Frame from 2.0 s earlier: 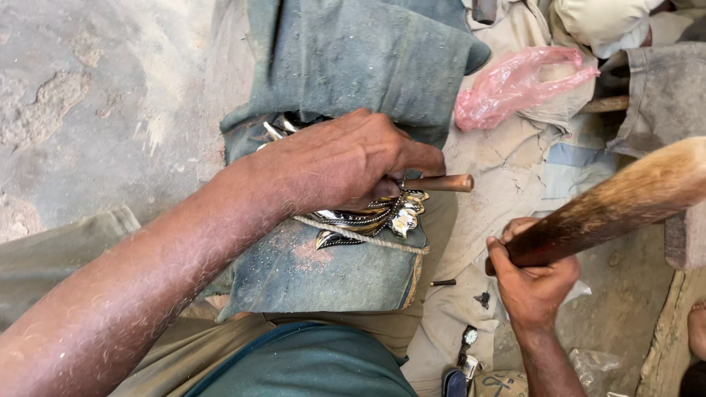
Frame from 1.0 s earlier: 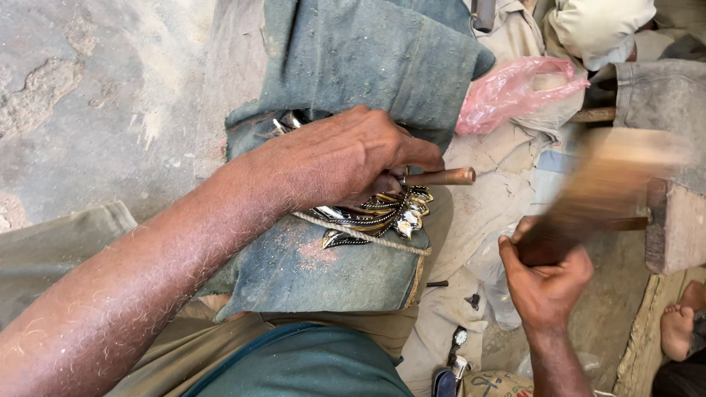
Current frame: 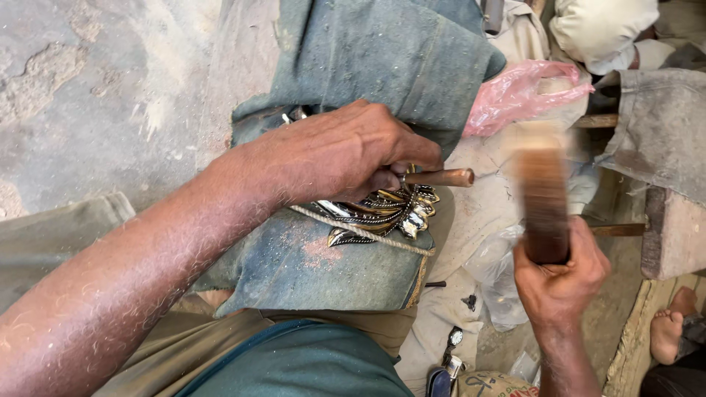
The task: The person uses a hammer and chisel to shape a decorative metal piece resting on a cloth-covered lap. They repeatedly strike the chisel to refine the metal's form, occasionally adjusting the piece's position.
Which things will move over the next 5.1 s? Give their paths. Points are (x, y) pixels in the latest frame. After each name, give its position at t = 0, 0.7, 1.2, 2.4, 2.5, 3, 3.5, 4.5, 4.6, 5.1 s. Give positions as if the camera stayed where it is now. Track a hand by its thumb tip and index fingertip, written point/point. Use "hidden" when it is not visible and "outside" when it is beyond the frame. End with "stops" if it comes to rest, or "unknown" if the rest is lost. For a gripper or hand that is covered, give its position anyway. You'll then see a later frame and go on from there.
wooden mallet stick: (543, 198) (626, 198) (532, 204) (586, 188) (594, 178) (635, 169) (542, 173) (533, 175) (625, 155) (554, 167)
small metal chisel: (437, 178) (435, 168) (434, 168) (428, 159) (422, 157) (426, 153) (420, 148) (407, 143) stops
left hand: (400, 191)/(427, 168) (393, 181)/(419, 160) (390, 176)/(419, 161) (385, 173)/(414, 153) (383, 173)/(407, 152) (382, 173)/(408, 147) (380, 168)/(408, 142) (370, 161)/(389, 141) stops
right hand: (525, 237)/(540, 230) (524, 236)/(544, 226) (541, 237)/(555, 229) (551, 228)/(570, 216) (554, 229)/(568, 214) (549, 220)/(563, 213) (550, 219)/(559, 205) (557, 210)/(573, 202) (556, 211)/(571, 198) (549, 205)/(567, 192)

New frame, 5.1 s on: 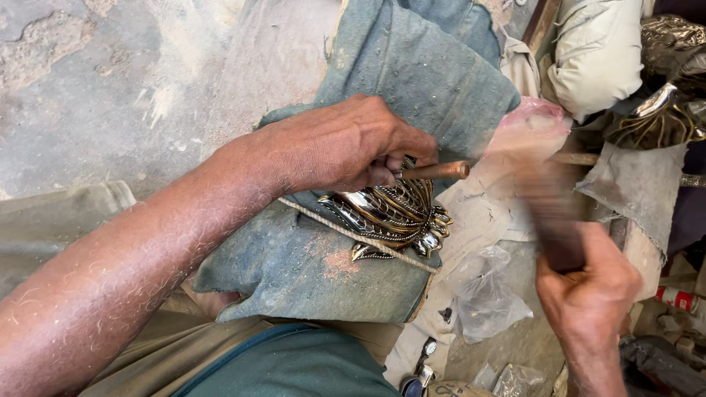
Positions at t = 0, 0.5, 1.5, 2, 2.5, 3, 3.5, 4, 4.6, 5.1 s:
wooden mallet stick: (546, 204) (636, 257) (519, 208) (603, 166) (504, 145) (509, 128) (558, 106) (460, 151) (466, 140) (454, 142)
small metal chisel: (432, 171) (423, 167) (313, 133) (358, 142) (353, 143) (351, 141) (357, 134) (354, 135) (350, 137) (347, 134)
left hand: (392, 184)/(417, 165) (388, 183)/(404, 161) (320, 166)/(317, 147) (346, 170)/(376, 128) (347, 169)/(369, 132) (346, 167)/(369, 130) (344, 165)/(368, 122) (345, 161)/(364, 120) (337, 160)/(365, 121) (337, 158)/(362, 122)
right hand: (539, 239)/(556, 228) (548, 238)/(582, 233) (427, 276)/(446, 249) (493, 250)/(529, 226) (535, 212)/(553, 172) (535, 204)/(546, 169) (532, 199)/(552, 176) (535, 207)/(529, 176) (518, 203)/(523, 171) (510, 200)/(511, 173)

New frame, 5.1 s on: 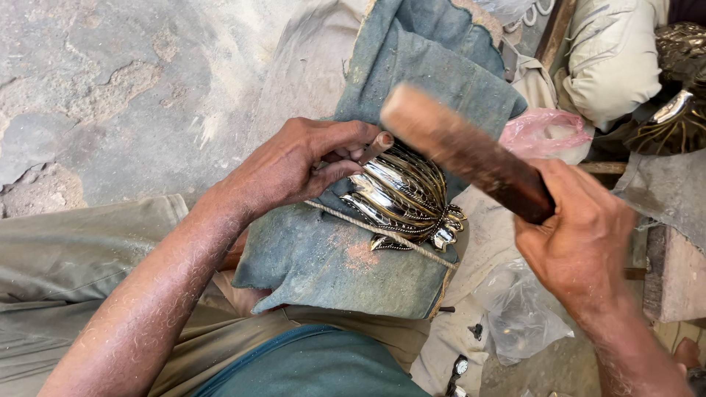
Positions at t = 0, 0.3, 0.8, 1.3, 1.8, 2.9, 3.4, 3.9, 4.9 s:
wooden mallet stick: (471, 153) (523, 124) (469, 157) (502, 132) (532, 126) (463, 169) (469, 154) (557, 201) (545, 236)
small metal chisel: (374, 149) (376, 146) (376, 148) (374, 145) (376, 144) (369, 149) (358, 143) (328, 108) (431, 188)
left hand: (365, 170)/(387, 138) (362, 171)/(385, 133) (364, 169)/(385, 137) (357, 166)/(388, 130) (356, 166)/(383, 133) (356, 163)/(378, 141) (347, 159)/(374, 137) (337, 146)/(331, 111) (411, 219)/(428, 186)
right hand: (527, 204)/(527, 178) (515, 187)/(536, 170) (529, 206)/(528, 178) (513, 187)/(533, 161) (516, 192)/(533, 168) (521, 211)/(523, 179) (507, 213)/(517, 185) (456, 249)/(477, 218) (479, 296)/(505, 254)

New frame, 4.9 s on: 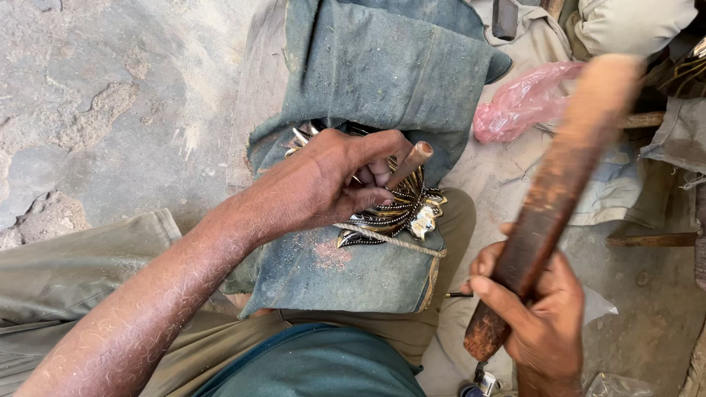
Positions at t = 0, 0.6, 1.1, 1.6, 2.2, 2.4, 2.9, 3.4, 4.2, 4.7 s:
wooden mallet stick: (549, 204) (630, 224) (641, 227) (520, 215) (546, 200) (570, 184) (533, 202) (629, 189) (571, 178) (626, 163)
small metal chisel: (406, 168) (417, 184) (416, 187) (414, 187) (418, 184) (416, 185) (408, 182) (409, 178) (404, 176) (404, 174)
left hand: (390, 203)/(403, 165) (395, 209)/(434, 163) (387, 212)/(430, 174) (382, 206)/(428, 171) (382, 202)/(419, 169) (384, 201)/(426, 169) (381, 202)/(421, 168) (381, 200)/(412, 164) (379, 195)/(409, 161) (378, 197)/(410, 158)
right hand: (480, 278)/(506, 229) (527, 259)/(555, 244) (537, 259)/(563, 243) (524, 257)/(552, 248) (508, 249)/(532, 233) (508, 245)/(534, 232) (527, 245)/(555, 227) (522, 241)/(548, 234) (524, 231)/(548, 220) (525, 236)/(549, 206)

